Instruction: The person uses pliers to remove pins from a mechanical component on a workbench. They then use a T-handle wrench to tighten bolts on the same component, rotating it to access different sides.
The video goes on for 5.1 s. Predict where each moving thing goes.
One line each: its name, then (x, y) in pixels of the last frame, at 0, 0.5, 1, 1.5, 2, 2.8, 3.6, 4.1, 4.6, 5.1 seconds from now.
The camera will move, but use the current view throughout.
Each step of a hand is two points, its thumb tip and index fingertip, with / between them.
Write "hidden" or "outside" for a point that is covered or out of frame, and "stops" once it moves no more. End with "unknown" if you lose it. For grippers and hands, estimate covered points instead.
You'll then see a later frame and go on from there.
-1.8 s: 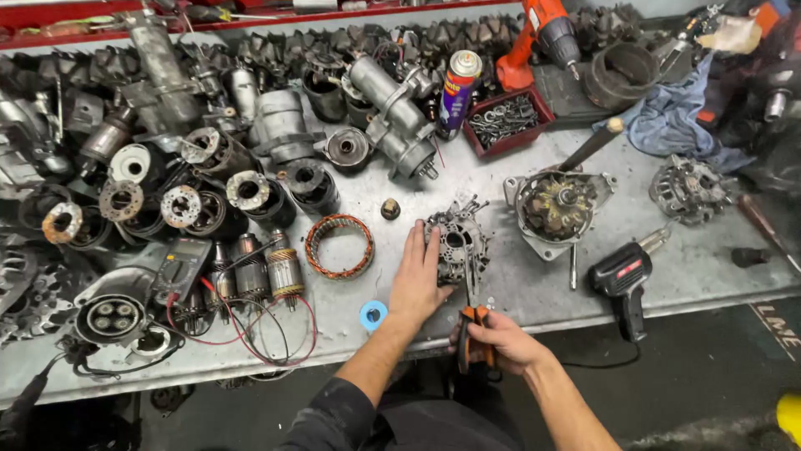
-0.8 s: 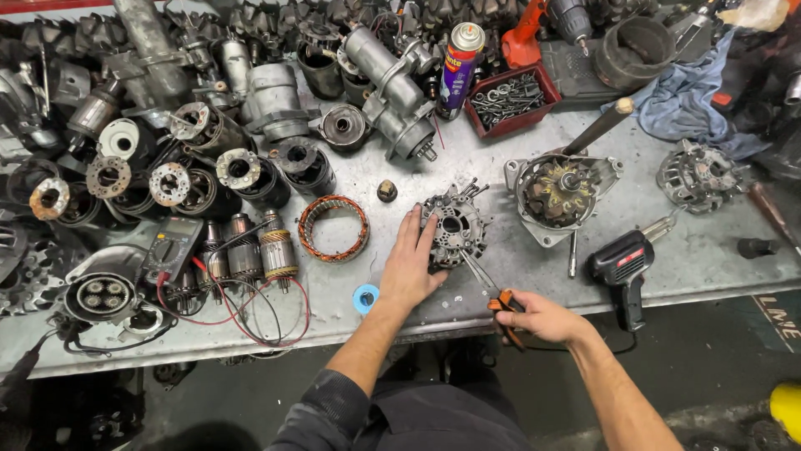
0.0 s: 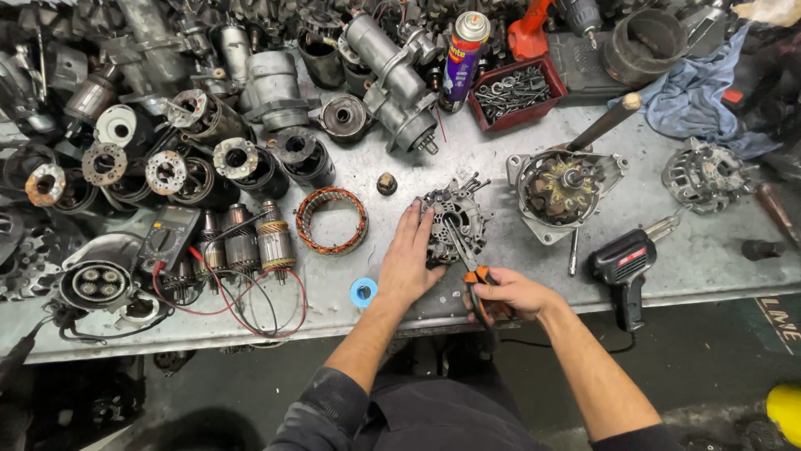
orange-handled needle-nose pliers: (476, 274) (479, 276) (480, 262) (478, 263) (479, 259) (476, 258) (520, 250) (534, 267) (481, 271) (455, 269)
left hand: (442, 273)/(429, 207) (443, 273)/(428, 208) (443, 274)/(426, 210) (495, 302)/(484, 289) (497, 292)/(498, 292) (494, 281)/(501, 284) (457, 283)/(457, 277) (430, 252)/(428, 245) (473, 302)/(486, 301) (439, 290)/(451, 292)
right hand: (477, 288)/(469, 290) (480, 297)/(471, 284) (492, 274)/(485, 239) (491, 272)/(481, 238) (490, 266)/(479, 233) (497, 289)/(481, 229) (510, 271)/(515, 238) (525, 301)/(553, 246) (465, 297)/(489, 246) (444, 299)/(464, 251)

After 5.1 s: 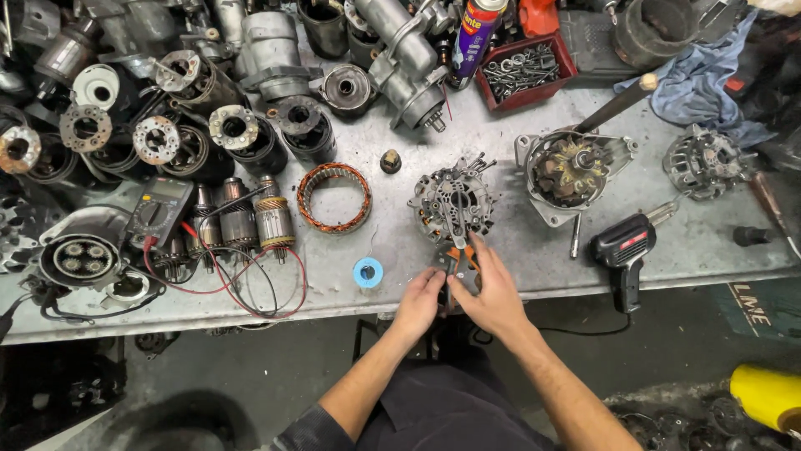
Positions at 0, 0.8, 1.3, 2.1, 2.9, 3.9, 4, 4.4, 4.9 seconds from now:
orange-handled needle-nose pliers: (459, 252) (459, 249) (461, 251) (531, 281) (512, 292) (480, 269) (472, 268) (465, 263) (491, 272)
left hand: (441, 273)/(452, 275) (448, 270)/(461, 274) (452, 273)/(459, 273) (447, 235)/(457, 192) (462, 245)/(455, 217) (445, 264)/(434, 184) (441, 263)/(417, 195) (465, 277)/(456, 270) (489, 288)/(494, 286)
right hand: (450, 281)/(472, 233) (443, 298)/(478, 227) (457, 276)/(476, 231) (521, 298)/(521, 279) (503, 310)/(497, 291) (487, 289)/(494, 243) (481, 285)/(488, 238) (471, 277)/(476, 232) (479, 306)/(510, 237)

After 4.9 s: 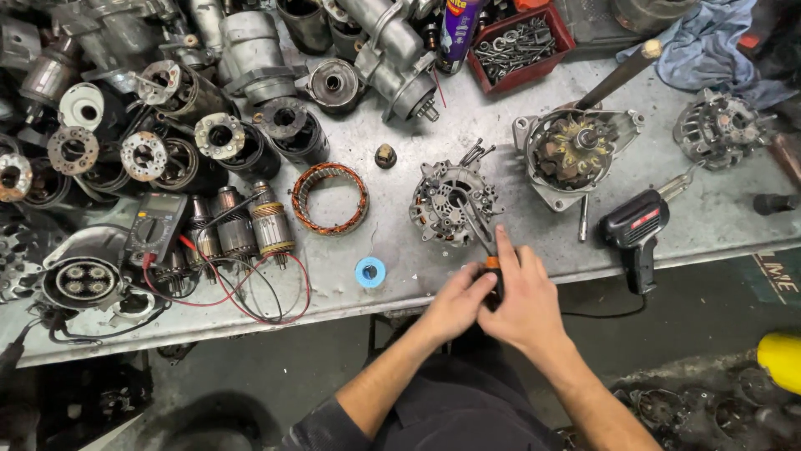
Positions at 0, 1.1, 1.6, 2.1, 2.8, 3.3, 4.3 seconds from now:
orange-handled needle-nose pliers: (492, 261) (462, 250) (463, 249) (521, 239) (515, 281) (485, 295) (483, 271)
round metal alternator housing with rectifier: (453, 203) (453, 203) (453, 203) (453, 203) (452, 209) (468, 222) (470, 222)
left hand: (492, 277)/(497, 274) (463, 262)/(468, 265) (465, 260)/(476, 255) (447, 257)/(442, 251) (441, 250)/(409, 202) (470, 277)/(445, 255) (479, 329)/(458, 270)
right hand: (482, 297)/(508, 224) (463, 282)/(474, 220) (468, 266)/(475, 213) (514, 265)/(531, 217) (507, 300)/(502, 274) (486, 303)/(477, 298) (480, 276)/(477, 263)

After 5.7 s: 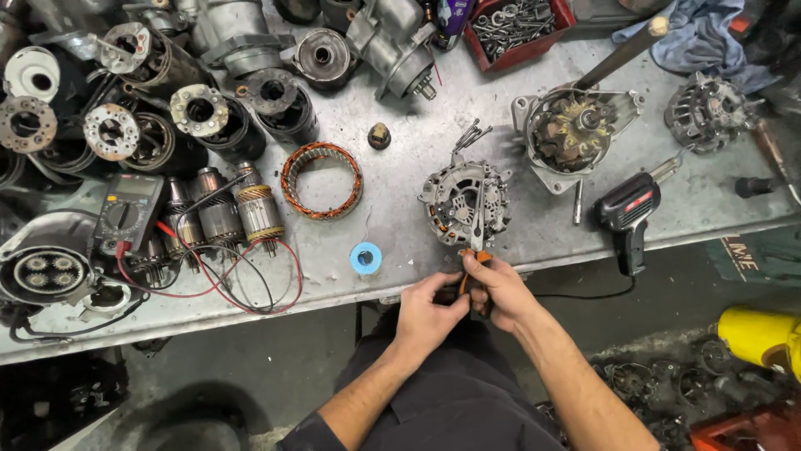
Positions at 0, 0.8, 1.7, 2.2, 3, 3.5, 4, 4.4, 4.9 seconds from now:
orange-handled needle-nose pliers: (477, 254) (515, 288) (513, 281) (512, 284) (479, 256) (479, 255) (483, 259) (538, 246) (526, 255)
left hand: (465, 295)/(460, 272) (455, 262)/(449, 250) (463, 244)/(450, 198) (463, 245)/(450, 199) (463, 245)/(450, 197) (464, 244)/(450, 198) (463, 244)/(450, 198) (468, 248)/(451, 201) (475, 241)/(463, 219)
right hand: (469, 255)/(466, 264) (520, 297)/(510, 311) (510, 297)/(510, 301) (512, 300)/(508, 311) (482, 264)/(468, 273) (477, 258)/(466, 271) (474, 277)/(477, 277) (538, 245)/(520, 259) (531, 259)/(504, 264)

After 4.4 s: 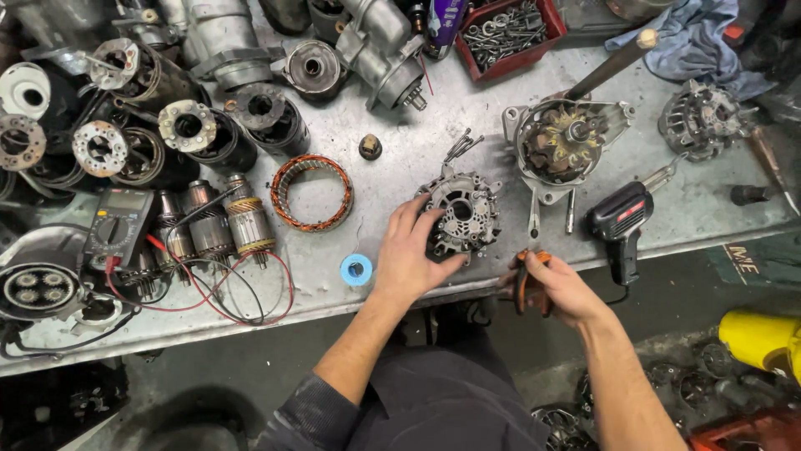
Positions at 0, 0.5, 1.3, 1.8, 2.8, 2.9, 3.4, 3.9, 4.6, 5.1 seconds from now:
orange-handled needle-nose pliers: (532, 254) (519, 264) (488, 262) (491, 256) (492, 257) (494, 255) (495, 249) (494, 246) (553, 255) (557, 264)
left hand: (460, 258)/(442, 211) (467, 251)/(455, 230) (467, 266)/(438, 199) (470, 265)/(439, 198) (468, 263)/(439, 199) (467, 264)/(440, 198) (466, 263)/(438, 200) (465, 263)/(437, 200) (462, 248)/(414, 177) (466, 221)/(418, 154)
right hand: (531, 253)/(514, 267) (523, 268)/(497, 273) (492, 267)/(471, 278) (497, 261)/(477, 275) (498, 266)/(480, 278) (499, 261)/(484, 277) (501, 258)/(493, 276) (502, 255)/(502, 271) (580, 290)/(544, 281) (562, 294)/(531, 278)

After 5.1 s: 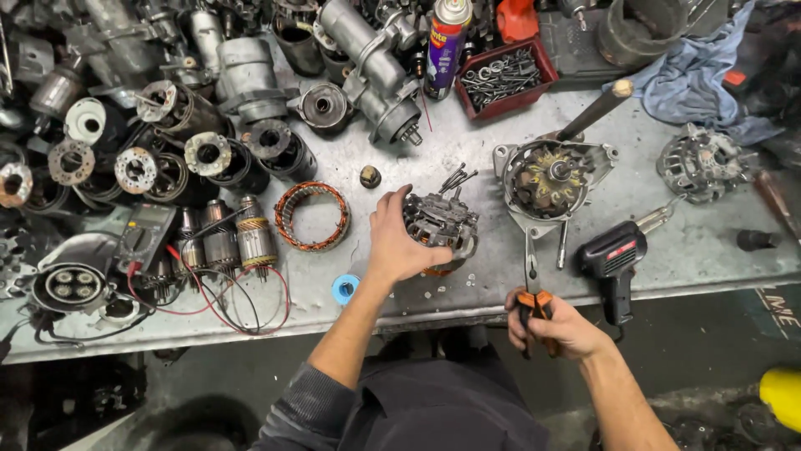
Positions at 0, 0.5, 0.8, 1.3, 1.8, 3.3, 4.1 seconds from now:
orange-handled needle-nose pliers: (532, 297) (522, 297) (518, 298) (524, 302) (524, 313) (518, 345) (505, 306)
round metal alternator housing with rectifier: (441, 231) (442, 231) (443, 232) (459, 234) (457, 238) (441, 266) (443, 263)
left hand: (445, 251)/(404, 186) (448, 255)/(406, 186) (449, 259)/(405, 190) (491, 266)/(426, 200) (488, 274)/(423, 206) (416, 296)/(402, 259) (415, 293)/(397, 263)
right hand: (533, 327)/(509, 309) (515, 318)/(500, 304) (511, 316)/(496, 305) (516, 320)/(502, 308) (514, 330)/(503, 317) (498, 360)/(489, 340) (488, 312)/(496, 285)

